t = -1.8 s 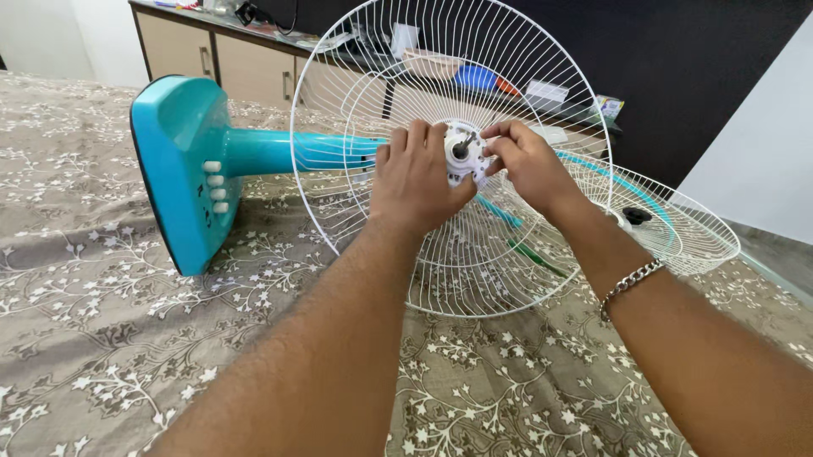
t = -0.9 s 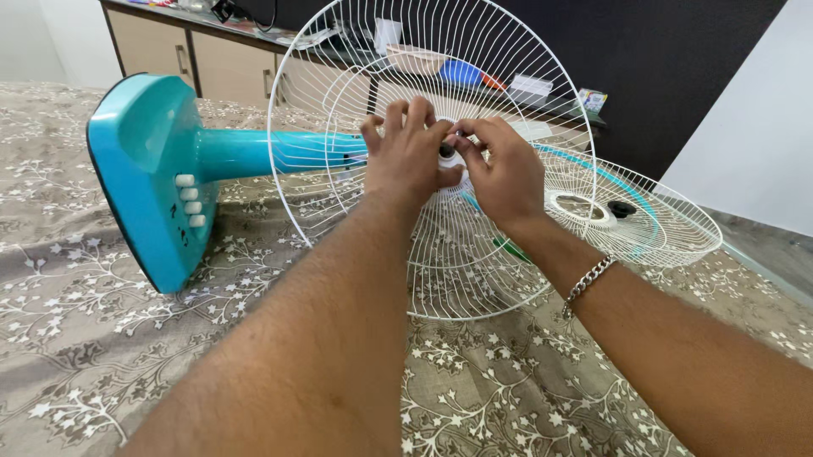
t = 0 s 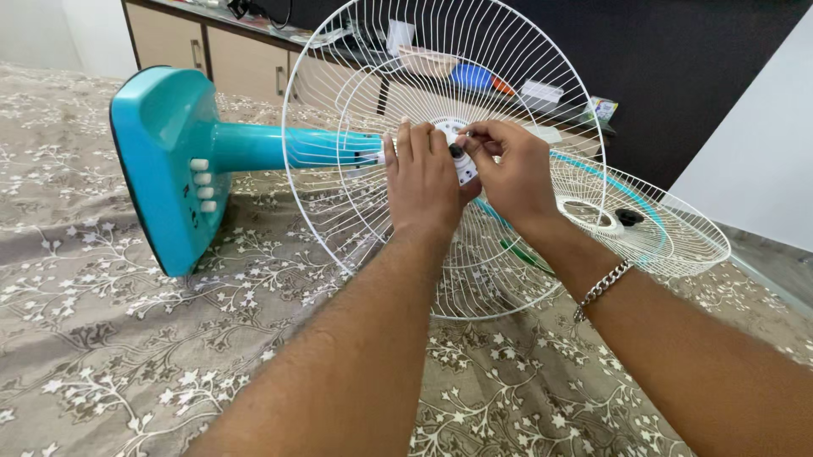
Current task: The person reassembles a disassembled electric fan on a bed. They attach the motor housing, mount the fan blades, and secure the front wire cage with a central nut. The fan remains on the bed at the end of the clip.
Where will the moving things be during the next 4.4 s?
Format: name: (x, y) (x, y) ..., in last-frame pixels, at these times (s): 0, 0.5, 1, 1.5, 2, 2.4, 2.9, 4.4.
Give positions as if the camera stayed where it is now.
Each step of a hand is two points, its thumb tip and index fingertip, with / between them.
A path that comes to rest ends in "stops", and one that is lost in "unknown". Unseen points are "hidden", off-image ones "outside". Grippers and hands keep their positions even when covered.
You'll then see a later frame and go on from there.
left hand: (477, 186)/(433, 133) (460, 147)/(429, 127) (449, 159)/(424, 120) (473, 169)/(454, 141) (453, 180)/(463, 140) (469, 183)/(435, 130) (453, 143)/(427, 125) (459, 182)/(457, 138)

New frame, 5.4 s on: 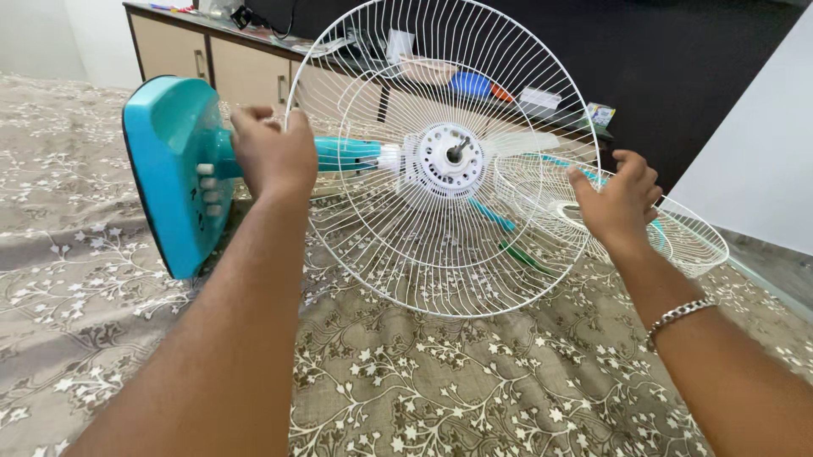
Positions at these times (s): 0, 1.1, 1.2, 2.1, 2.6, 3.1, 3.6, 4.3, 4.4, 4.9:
white wire rear fan guard: (443, 155) (421, 147) (420, 148) (428, 151) (421, 151) (420, 150) (427, 150) (432, 156) stops
white plastic lock nut: (453, 155) (453, 155) (453, 155) (445, 149) (438, 151) (436, 150) (439, 147) stops
left hand: (300, 111)/(267, 114) (264, 114)/(290, 147) (264, 119)/(290, 150) (443, 189)/(439, 118) (439, 185)/(437, 125) (435, 181)/(431, 111) (443, 178)/(439, 113) (439, 150)/(388, 91) (397, 117)/(329, 52) (272, 121)/(268, 114)
right hand: (566, 172)/(620, 155) (557, 178)/(550, 187) (557, 178)/(550, 187) (543, 200)/(593, 154) (543, 202)/(588, 149) (465, 165)/(473, 141) (455, 138)/(443, 128) (449, 133)/(443, 123) (446, 135)/(442, 126) (447, 126)/(450, 130)

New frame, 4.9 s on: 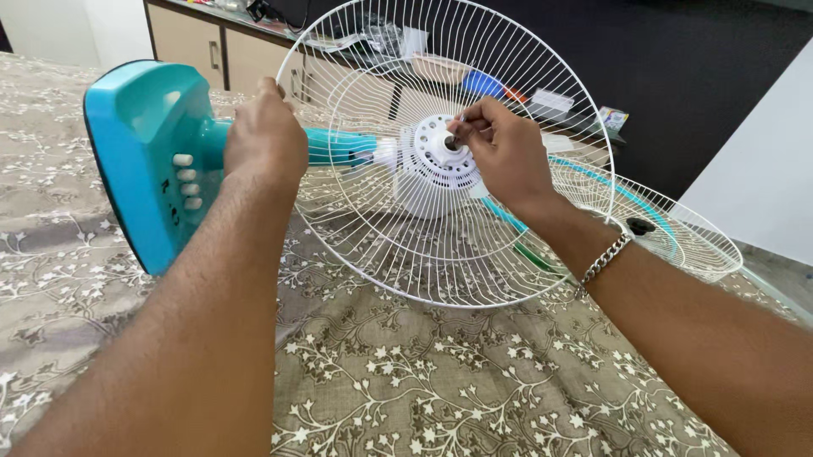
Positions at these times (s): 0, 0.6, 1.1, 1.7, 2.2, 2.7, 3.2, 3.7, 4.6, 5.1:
white plastic lock nut: (451, 145) (451, 145) (451, 145) (449, 147) (450, 148) (452, 149) (453, 150) (458, 152) (454, 153) (454, 161)
left hand: (282, 113)/(278, 105) (281, 135)/(273, 104) (275, 125)/(264, 99) (457, 171)/(429, 121) (454, 156)/(427, 138) (472, 161)/(452, 135) (451, 176)/(447, 95) (474, 174)/(448, 98) (459, 180)/(472, 112) (474, 182)/(434, 126)
right hand: (458, 124)/(461, 127) (457, 131)/(466, 135) (449, 136)/(460, 138) (456, 138)/(462, 139) (456, 138)/(461, 138) (460, 141)/(464, 142) (462, 134)/(465, 133) (463, 138)/(463, 138) (459, 140)/(462, 138) (457, 150)/(463, 146)

